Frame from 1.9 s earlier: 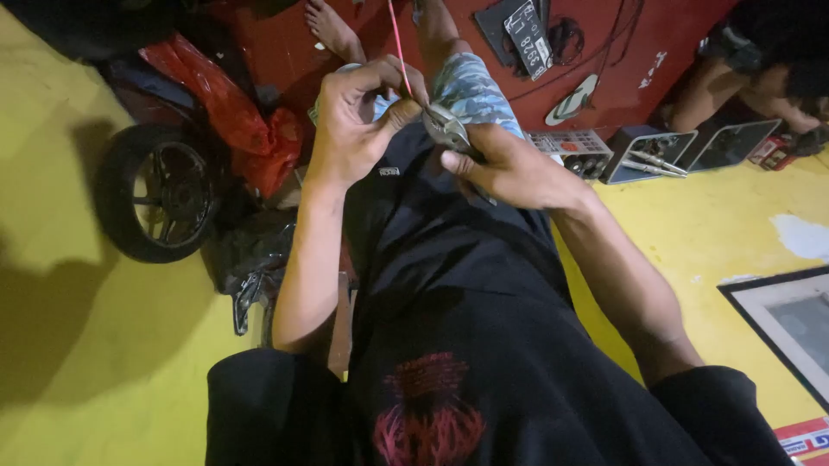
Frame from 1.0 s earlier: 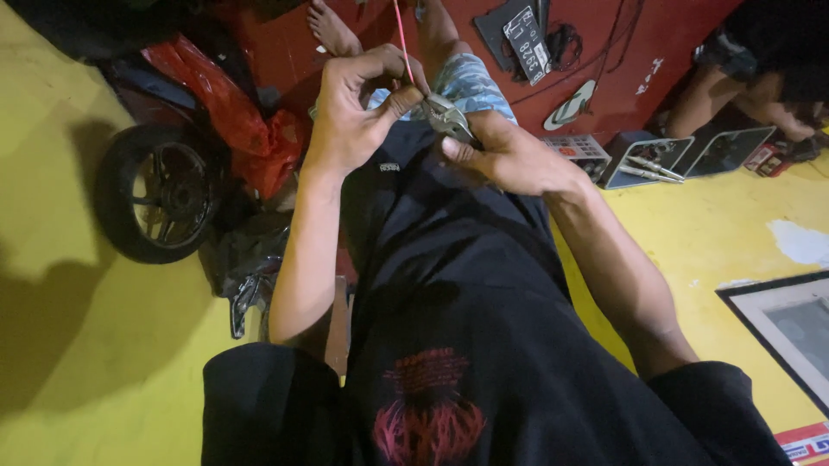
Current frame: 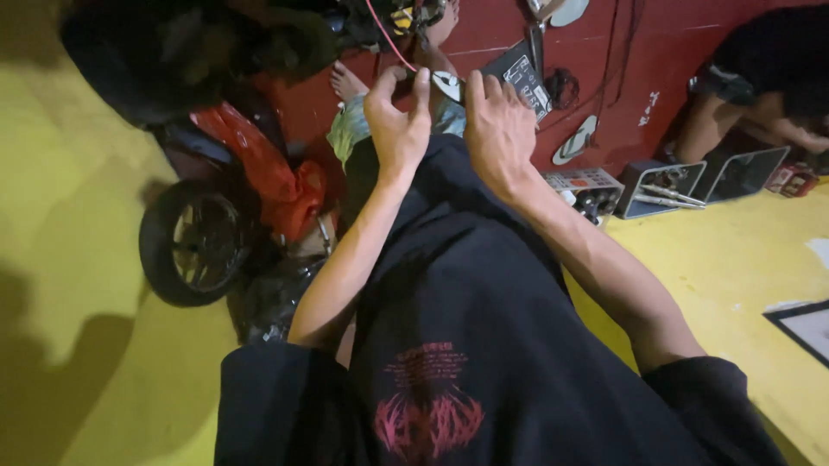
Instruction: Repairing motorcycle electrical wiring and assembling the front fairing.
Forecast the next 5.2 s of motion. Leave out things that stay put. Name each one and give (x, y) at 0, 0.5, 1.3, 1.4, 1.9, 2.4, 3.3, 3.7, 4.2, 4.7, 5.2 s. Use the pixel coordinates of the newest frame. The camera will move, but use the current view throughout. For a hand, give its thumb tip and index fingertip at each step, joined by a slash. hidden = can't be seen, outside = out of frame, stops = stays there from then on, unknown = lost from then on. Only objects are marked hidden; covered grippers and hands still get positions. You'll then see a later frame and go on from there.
metal pliers: (453, 91) (491, 98) (475, 92) (476, 93) (452, 108) (463, 133) (448, 131) (447, 130) (446, 133) (443, 130) (450, 125)
red wire: (386, 36) (377, 27) (408, 26) (408, 28) (406, 26) (405, 34) (405, 40) (404, 40) (400, 40) (401, 41) (404, 34)
left hand: (422, 71)/(421, 81) (414, 68)/(411, 80) (424, 84)/(425, 63) (426, 86)/(427, 63) (430, 83)/(429, 77) (427, 96)/(424, 86) (430, 103)/(422, 88) (427, 102)/(419, 87) (425, 99)/(417, 83) (424, 101)/(419, 89) (425, 95)/(424, 84)
right hand: (477, 102)/(477, 91) (452, 105)/(448, 108) (432, 95)/(442, 109) (431, 98)/(436, 107) (440, 102)/(458, 121) (450, 150)/(456, 156) (426, 150)/(448, 154) (431, 149)/(450, 155) (429, 155)/(442, 163) (429, 139)/(430, 148) (439, 133)/(448, 133)

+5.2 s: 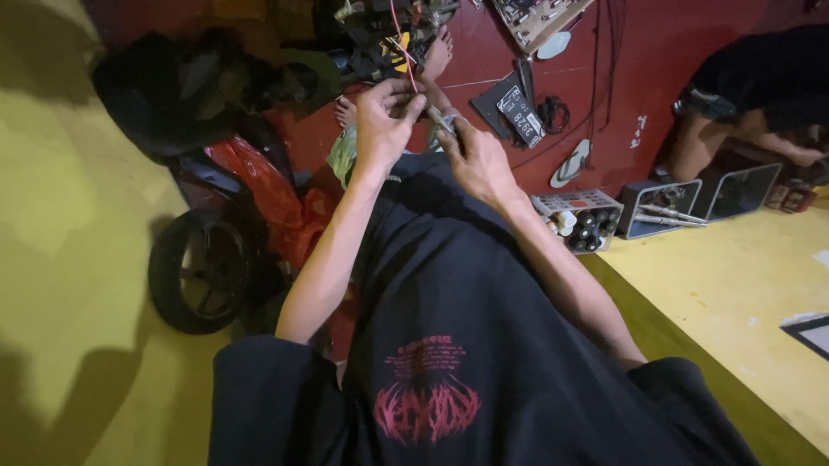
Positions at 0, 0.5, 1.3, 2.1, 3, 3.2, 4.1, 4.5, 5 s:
metal pliers: (448, 127) (448, 126) (446, 122) (445, 119) (454, 114) (468, 126) (440, 102) (437, 101) (442, 109)
red wire: (404, 47) (402, 46) (402, 43) (403, 38) (394, 38) (384, 37) (395, 20) (396, 14) (396, 21)
left hand: (425, 99)/(423, 90) (426, 96)/(425, 88) (427, 95)/(426, 88) (428, 94)/(429, 86) (422, 90)/(420, 87) (413, 88)/(412, 83) (410, 97)/(403, 80) (395, 96)/(402, 87) (413, 98)/(411, 95)
right hand: (439, 132)/(447, 135) (439, 136)/(461, 134) (443, 139)/(454, 120) (440, 131)/(447, 144) (464, 133)/(464, 116) (454, 134)/(465, 117) (410, 110)/(416, 116) (412, 113)/(420, 116) (403, 120)/(410, 118)

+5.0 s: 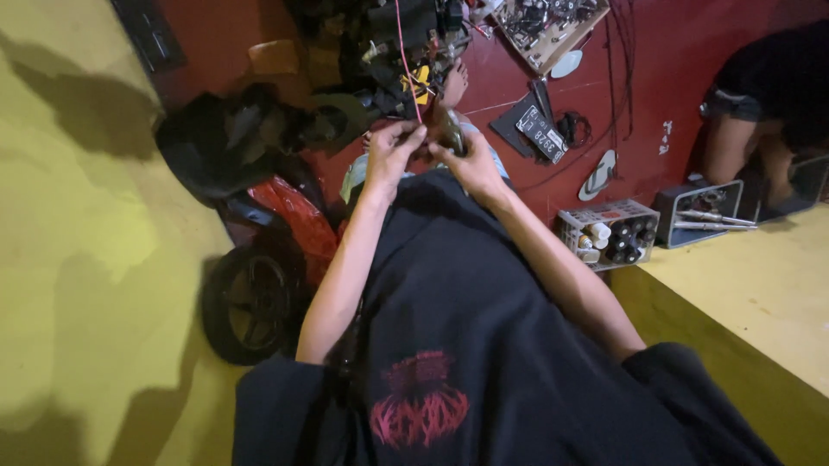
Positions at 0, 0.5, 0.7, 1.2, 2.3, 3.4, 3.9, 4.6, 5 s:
metal pliers: (452, 135) (446, 106) (439, 88) (461, 75) (467, 79) (478, 139) (472, 135) (480, 148) (478, 132)
red wire: (405, 65) (404, 77) (408, 71) (418, 52) (415, 37) (410, 39) (410, 41) (414, 45) (417, 46)
left hand: (426, 128)/(424, 126) (415, 132)/(417, 135) (421, 122)/(421, 125) (433, 109)/(436, 111) (451, 101)/(432, 93) (444, 106)/(439, 109) (440, 108)/(437, 110) (447, 105)/(441, 104) (448, 104)/(441, 103)
right hand: (418, 147)/(424, 146) (429, 118)/(435, 126) (416, 107)/(424, 107) (433, 103)/(438, 101) (447, 101)/(453, 101) (462, 167)/(465, 136) (455, 154)/(459, 142) (481, 134)/(472, 146) (473, 135)/(471, 136)

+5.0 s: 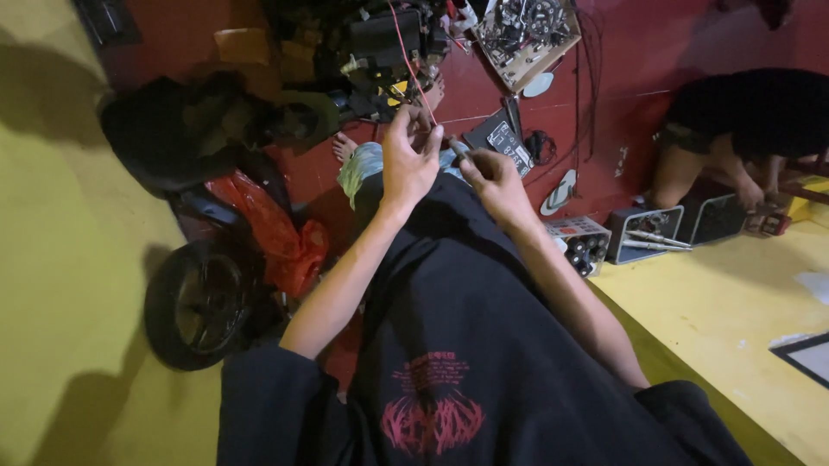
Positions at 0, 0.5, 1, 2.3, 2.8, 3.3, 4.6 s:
metal pliers: (464, 157) (472, 156) (480, 172) (457, 190) (484, 140) (486, 130) (402, 30)
red wire: (411, 67) (409, 69) (401, 68) (378, 67) (390, 68) (350, 54) (367, 48)
left hand: (438, 128)/(431, 127) (443, 126)/(433, 128) (433, 126)/(418, 125) (384, 147)/(388, 151) (400, 151)/(408, 155) (363, 144)/(366, 144) (350, 146)/(346, 147)
right hand: (459, 160)/(456, 159) (460, 162)/(478, 154) (460, 182)/(477, 169) (444, 203)/(454, 185) (482, 160)/(478, 129) (484, 145)/(488, 116) (351, 118)/(356, 104)

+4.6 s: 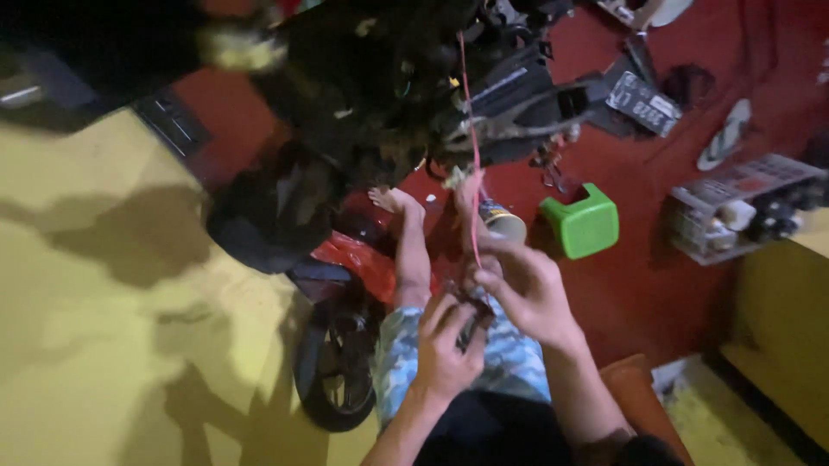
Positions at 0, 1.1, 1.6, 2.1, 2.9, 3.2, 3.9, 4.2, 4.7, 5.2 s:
red wire: (475, 162) (518, 145) (543, 142) (528, 128) (501, 104) (501, 98) (514, 99) (519, 103) (523, 105) (515, 114)
green wire with white connector: hidden (395, 155) (388, 83) stops
left hand: (485, 313)/(480, 316) (398, 156)/(404, 153) (354, 179)/(345, 172) (500, 176)/(443, 151) (398, 171)/(370, 152) (400, 161)/(384, 147) (440, 138)/(429, 108) (425, 139)/(428, 135) (427, 141)/(426, 124) (426, 160)/(416, 136)
right hand: (479, 274)/(479, 245) (513, 254)/(507, 236) (537, 266)/(541, 270) (656, 215)/(643, 194) (506, 66)/(514, 55) (506, 63)/(513, 57) (499, 72)/(499, 51) (505, 71)/(502, 52) (513, 72)/(506, 54) (508, 80)/(499, 63)

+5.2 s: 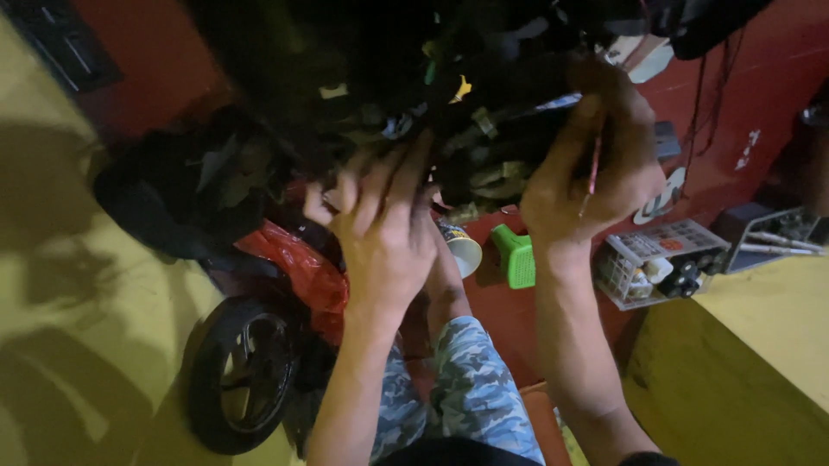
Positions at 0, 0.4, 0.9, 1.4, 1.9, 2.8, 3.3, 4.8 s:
red wire: (597, 149) (614, 150) (614, 140) (601, 143) (589, 146) (587, 142) (593, 144) (592, 148)
left hand: (435, 178)/(429, 143) (439, 131)/(439, 123) (434, 125)/(443, 111) (421, 162)/(431, 113) (422, 120)/(434, 109) (464, 139)/(461, 111) (444, 111)/(442, 88) (354, 120)/(372, 108)
right hand: (603, 97)/(594, 70) (619, 102)/(609, 71) (618, 98)/(610, 65) (608, 94)/(598, 64) (598, 89)/(588, 61) (597, 90)/(586, 64) (603, 97)/(585, 71) (595, 99)/(587, 70)

